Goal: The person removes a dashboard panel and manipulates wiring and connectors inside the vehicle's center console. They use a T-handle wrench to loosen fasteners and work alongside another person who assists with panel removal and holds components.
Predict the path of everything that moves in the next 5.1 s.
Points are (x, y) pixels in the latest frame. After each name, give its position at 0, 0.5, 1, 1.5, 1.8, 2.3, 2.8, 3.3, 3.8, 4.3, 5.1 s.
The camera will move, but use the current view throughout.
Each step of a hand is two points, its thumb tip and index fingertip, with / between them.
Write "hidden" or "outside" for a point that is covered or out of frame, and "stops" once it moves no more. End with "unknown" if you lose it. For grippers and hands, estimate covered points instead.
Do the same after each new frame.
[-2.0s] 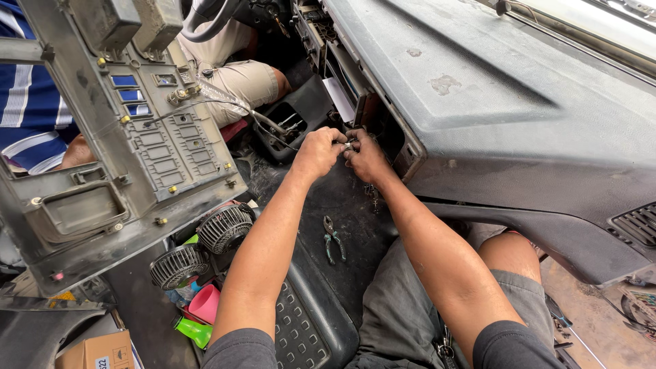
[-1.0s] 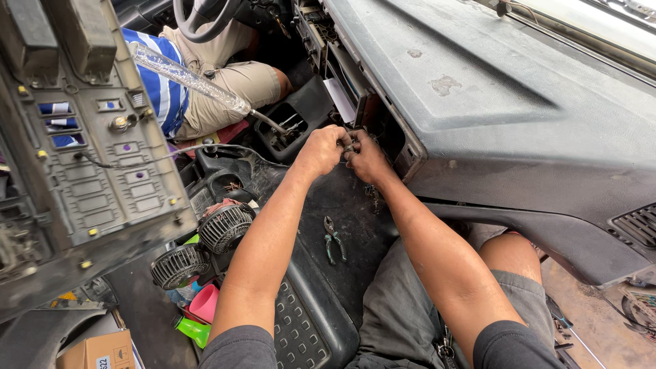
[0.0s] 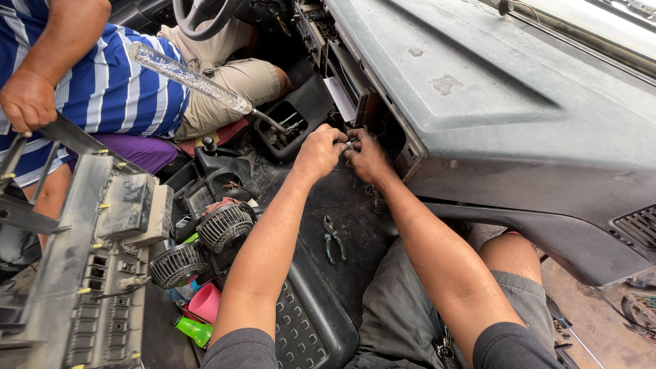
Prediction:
right hand: (346, 151)/(348, 133) (345, 152)/(347, 134) (348, 149)/(350, 133) (350, 152)/(352, 135) (346, 153)/(350, 137) (353, 160)/(358, 142) stops

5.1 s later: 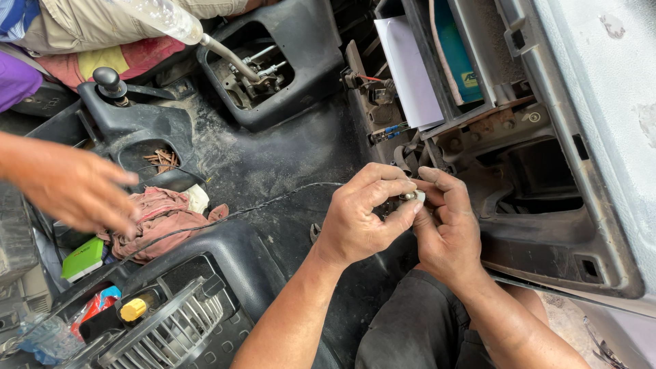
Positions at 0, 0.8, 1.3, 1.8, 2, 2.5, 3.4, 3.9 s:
left hand: (418, 203)/(415, 191) (411, 203)/(421, 188) (424, 204)/(410, 194) (420, 201)/(410, 186) (389, 180)/(395, 177) (397, 186)/(406, 191) (411, 206)/(408, 192) (411, 204)/(409, 190)

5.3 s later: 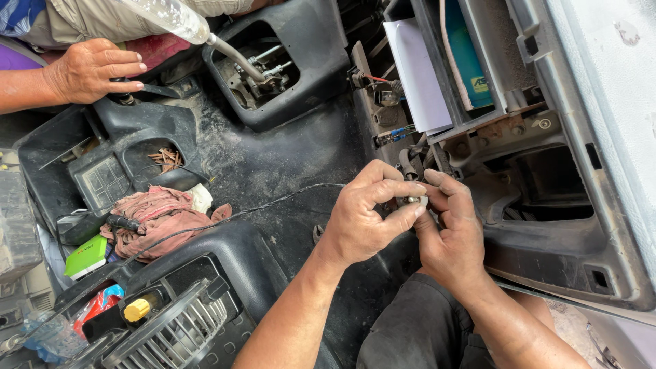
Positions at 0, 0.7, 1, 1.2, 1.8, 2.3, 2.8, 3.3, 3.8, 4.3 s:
left hand: (422, 210)/(423, 191) (425, 209)/(417, 192) (423, 209)/(417, 195) (421, 210)/(417, 197) (423, 213)/(418, 199) (423, 212)/(418, 197) (418, 214)/(426, 192) (422, 212)/(415, 201) (421, 212)/(415, 202) (420, 214)/(419, 198)

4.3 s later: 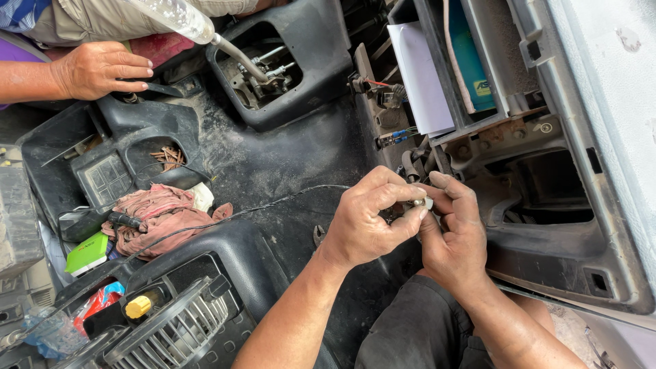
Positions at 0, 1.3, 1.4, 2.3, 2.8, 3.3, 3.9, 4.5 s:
white wiring connector: (426, 203) (426, 204) (423, 202) (427, 192) (418, 190) (419, 194) hidden hidden
left hand: (423, 213)/(422, 197) (421, 207)/(423, 198) (425, 218)/(421, 197) (416, 213)/(419, 196) (405, 230)/(408, 196) (416, 218)/(422, 210) (359, 153)/(359, 134) (458, 200)/(461, 187)
right hand: (419, 210)/(435, 177) (418, 211)/(435, 179) (419, 212)/(437, 178) (416, 204)/(440, 167) (415, 207)/(436, 168) (413, 214)/(442, 185) (373, 302)/(365, 267) outside

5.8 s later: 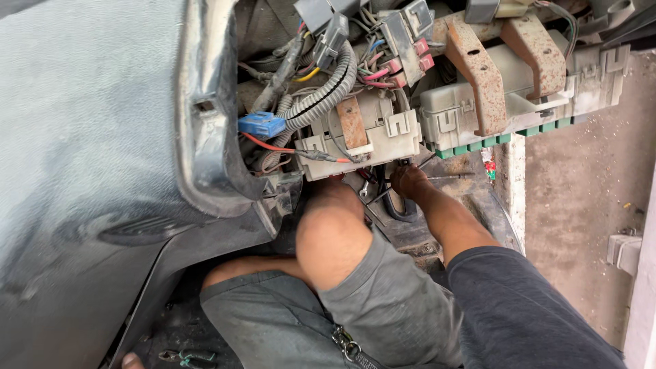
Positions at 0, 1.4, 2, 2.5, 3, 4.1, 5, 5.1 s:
dark gray lower dashboard panel: (190, 256) (224, 168) (266, 218) hidden hidden hidden hidden hidden
metal T-handle wrench: hidden hidden (485, 248) hidden hidden outside outside outside
left hand: (135, 334)/(89, 345) (96, 312)/(61, 296) (122, 358)/(94, 341) unknown
right hand: (397, 182)/(396, 174) (472, 197)/(449, 196) (477, 235)/(459, 234) (360, 228)/(352, 233) unknown

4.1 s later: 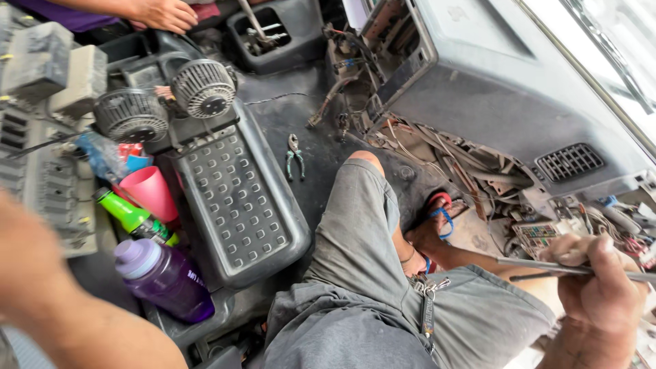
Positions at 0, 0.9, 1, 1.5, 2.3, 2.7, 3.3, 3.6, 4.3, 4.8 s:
metal T-handle wrench: (574, 270) (388, 81) (353, 47) (344, 66) (325, 47) (306, 36) (316, 52) (316, 53) (324, 62) (320, 52)
left hand: (77, 174)/(74, 177) (370, 72)/(366, 69) (369, 64)/(365, 50) (375, 66)/(375, 50) (363, 43)/(362, 42) (357, 39)/(363, 33) (358, 60)/(360, 52) (340, 54)/(352, 48) (345, 74)/(352, 70) (343, 55)/(358, 53)
right hand: (598, 249)/(568, 270) (423, 107)/(433, 126) (359, 88)/(368, 98) (295, 71)/(319, 75) (265, 33)/(285, 8) (265, 23)/(265, 13) (300, 46)/(303, 30) (303, 54)/(304, 34) (306, 48)/(310, 32) (310, 49)/(307, 29)

